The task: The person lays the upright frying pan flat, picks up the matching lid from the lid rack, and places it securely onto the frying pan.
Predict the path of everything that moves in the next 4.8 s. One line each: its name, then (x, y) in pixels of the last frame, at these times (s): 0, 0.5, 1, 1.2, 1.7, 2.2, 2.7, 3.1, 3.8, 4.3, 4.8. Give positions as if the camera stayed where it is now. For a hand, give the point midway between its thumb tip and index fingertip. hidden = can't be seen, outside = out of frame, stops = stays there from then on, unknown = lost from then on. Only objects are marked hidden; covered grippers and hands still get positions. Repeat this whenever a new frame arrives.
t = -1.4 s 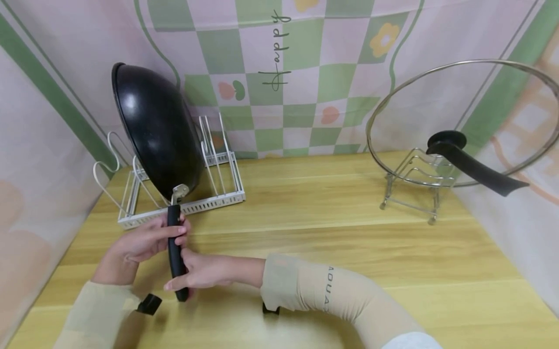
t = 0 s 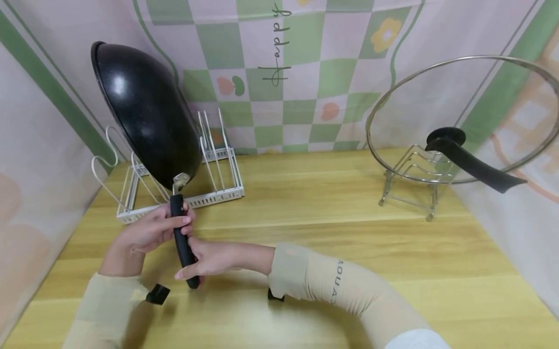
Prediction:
black frying pan: (150, 120) (147, 117) (147, 117) (148, 117) (143, 113) (138, 110) (134, 104) (131, 98) (130, 91) (133, 89) (150, 87)
right hand: (190, 261) (192, 263) (194, 265) (193, 266) (193, 268) (192, 269) (193, 272) (193, 272) (193, 271) (196, 274) (199, 274)

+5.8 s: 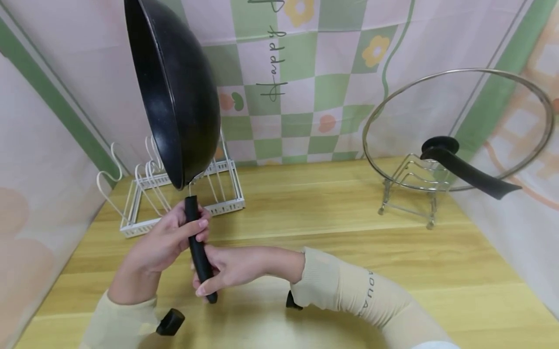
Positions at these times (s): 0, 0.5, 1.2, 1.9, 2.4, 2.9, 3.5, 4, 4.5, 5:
black frying pan: (176, 96) (182, 94) (181, 97) (185, 100) (210, 101) (225, 103) (241, 108) (255, 111) (260, 114) (270, 118)
left hand: (217, 218) (219, 217) (218, 217) (227, 220) (239, 219) (249, 215) (260, 220) (267, 219) (273, 218) (279, 218)
right hand: (207, 283) (209, 281) (214, 286) (221, 286) (231, 286) (237, 285) (248, 289) (252, 288) (255, 284) (261, 283)

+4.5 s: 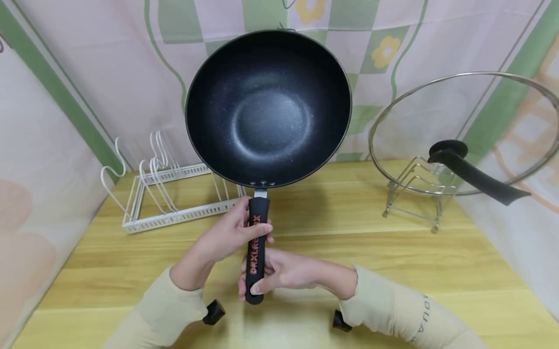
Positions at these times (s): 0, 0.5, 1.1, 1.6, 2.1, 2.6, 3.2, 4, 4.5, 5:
black frying pan: (268, 112) (278, 117) (285, 124) (291, 128) (295, 136) (299, 143) (302, 149) (303, 158) (303, 163) (302, 168)
left hand: (278, 218) (285, 218) (288, 221) (293, 222) (296, 227) (299, 230) (301, 232) (303, 237) (306, 238) (308, 242)
right hand: (259, 284) (265, 283) (266, 285) (270, 286) (272, 290) (275, 291) (276, 292) (278, 293) (283, 292) (285, 293)

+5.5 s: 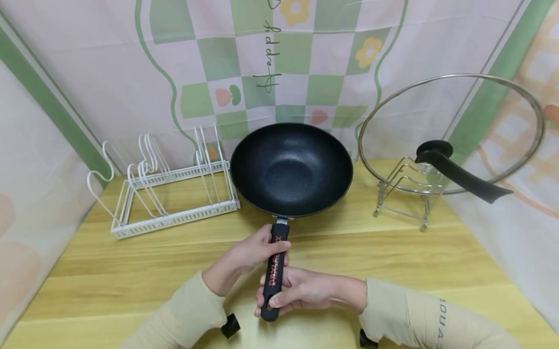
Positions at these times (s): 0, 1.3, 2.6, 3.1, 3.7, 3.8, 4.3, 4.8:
black frying pan: (291, 173) (288, 181) stops
left hand: (299, 242) (299, 251) (300, 250) (300, 251) (298, 248) (298, 248) (296, 251) (288, 250)
right hand: (277, 296) (277, 301) (279, 302) (279, 302) (278, 301) (278, 302) (281, 308) (293, 304)

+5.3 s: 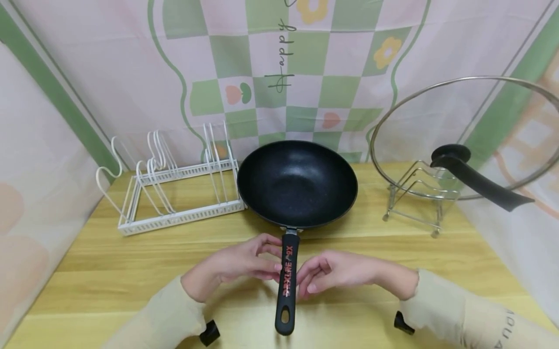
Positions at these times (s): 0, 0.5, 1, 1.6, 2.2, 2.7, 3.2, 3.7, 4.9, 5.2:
left hand: (293, 256) (293, 251) (296, 234) (343, 194) (379, 170) (395, 169) (404, 175) (417, 187) (427, 183) (427, 182)
right hand: (314, 287) (332, 260) (362, 231) (396, 214) (407, 208) stops

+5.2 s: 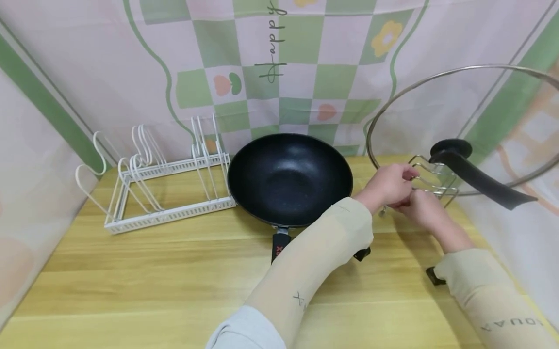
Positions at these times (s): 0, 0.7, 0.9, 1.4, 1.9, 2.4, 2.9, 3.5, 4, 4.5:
glass lid with black handle: (470, 130) (471, 135) (471, 134) (469, 137) (466, 140) (462, 144) (459, 145) (457, 148) (456, 151) (457, 154)
small chrome wire lid rack: (421, 190) (420, 193) (420, 194) (417, 196) (413, 198) (408, 202) (406, 204) (403, 206) stops
left hand: (427, 179) (429, 182) (428, 183) (425, 186) (422, 188) (416, 191) (411, 192) (405, 194) (404, 196) (403, 199)
right hand: (407, 207) (405, 208) (404, 210) (403, 213) (398, 215) (391, 218) (387, 221) (383, 222) (381, 224) (381, 226)

